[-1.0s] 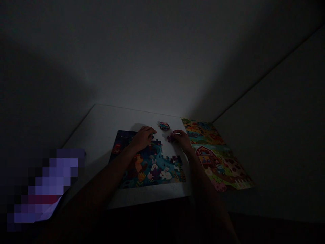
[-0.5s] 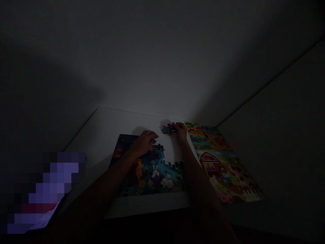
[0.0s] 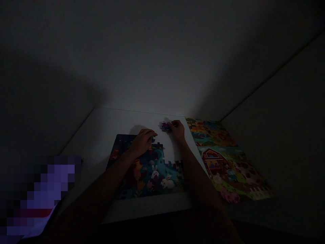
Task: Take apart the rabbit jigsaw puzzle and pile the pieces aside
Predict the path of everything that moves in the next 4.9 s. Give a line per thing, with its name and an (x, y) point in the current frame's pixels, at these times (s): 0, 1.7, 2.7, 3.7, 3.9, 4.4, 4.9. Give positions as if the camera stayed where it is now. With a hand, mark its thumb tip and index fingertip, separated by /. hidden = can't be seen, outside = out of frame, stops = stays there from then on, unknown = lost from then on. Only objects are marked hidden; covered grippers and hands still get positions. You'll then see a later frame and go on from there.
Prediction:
light blue jigsaw piece: (152, 139) (153, 137) (151, 137) (161, 143) (166, 136) (170, 121) (165, 125)
left hand: (151, 137)/(158, 135) (153, 139)/(157, 133) (153, 137)/(156, 132) (160, 159)/(155, 145) (156, 157)/(154, 147) (150, 157)/(153, 148) (151, 151)/(153, 149)

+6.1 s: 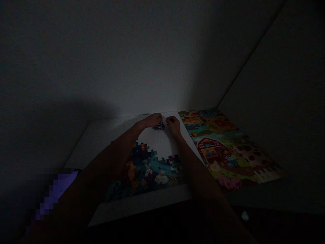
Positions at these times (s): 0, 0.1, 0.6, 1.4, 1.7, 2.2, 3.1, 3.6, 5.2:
dark blue jigsaw piece: (150, 129) (152, 128) (160, 126) (155, 125) (155, 125) (155, 125) (155, 125) (155, 125) hidden
green and purple jigsaw piece: (174, 159) (174, 159) (174, 159) (171, 152) (170, 155) (170, 153) (170, 152) (170, 152) (158, 122)
left hand: (160, 120)/(162, 121) (161, 122)/(163, 122) (156, 130)/(160, 123) (151, 169)/(144, 152) (148, 178)/(150, 168) (150, 182)/(151, 171) (163, 180)/(160, 163) (131, 145)/(138, 152) (134, 130)/(138, 131)
right hand: (167, 120)/(167, 120) (167, 121)/(167, 120) (167, 131)/(167, 130) (167, 155)/(167, 147) (172, 159)/(172, 147) (171, 159)/(173, 151) (171, 153)/(176, 149) (171, 152)/(175, 149) (161, 120)/(165, 119)

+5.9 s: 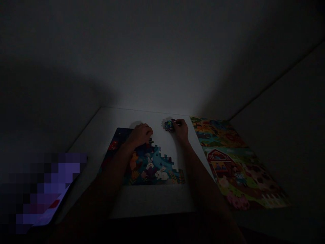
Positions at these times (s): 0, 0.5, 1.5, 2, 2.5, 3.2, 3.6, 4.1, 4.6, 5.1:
dark orange-patterned jigsaw piece: hidden (146, 141) (148, 141) (149, 140) (148, 139) (148, 137) (152, 133) (168, 122) (173, 120) (173, 125)
left hand: (149, 132)/(151, 135) (149, 147)/(149, 142) (148, 148)/(149, 139) (146, 142)/(150, 138) (149, 144)/(150, 143) (152, 138)/(151, 138) (154, 133)/(153, 133) (168, 123)/(170, 121) (173, 122)/(174, 119) (175, 130)/(176, 124)
right hand: (173, 121)/(175, 122) (173, 122)/(174, 123) (171, 134)/(171, 136) (169, 133)/(169, 135) (169, 133)/(168, 135) (168, 135)/(167, 135) (165, 138)/(165, 139) (162, 140)/(162, 140) stops

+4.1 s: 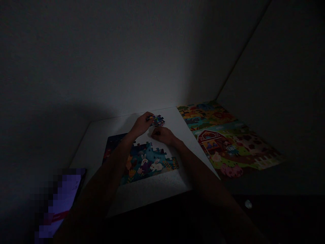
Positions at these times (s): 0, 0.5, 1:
dark orange-patterned jigsaw piece: (151, 119) (158, 115) (159, 120)
left hand: (152, 120)/(154, 117) (160, 117)/(160, 114) (163, 124)/(163, 118)

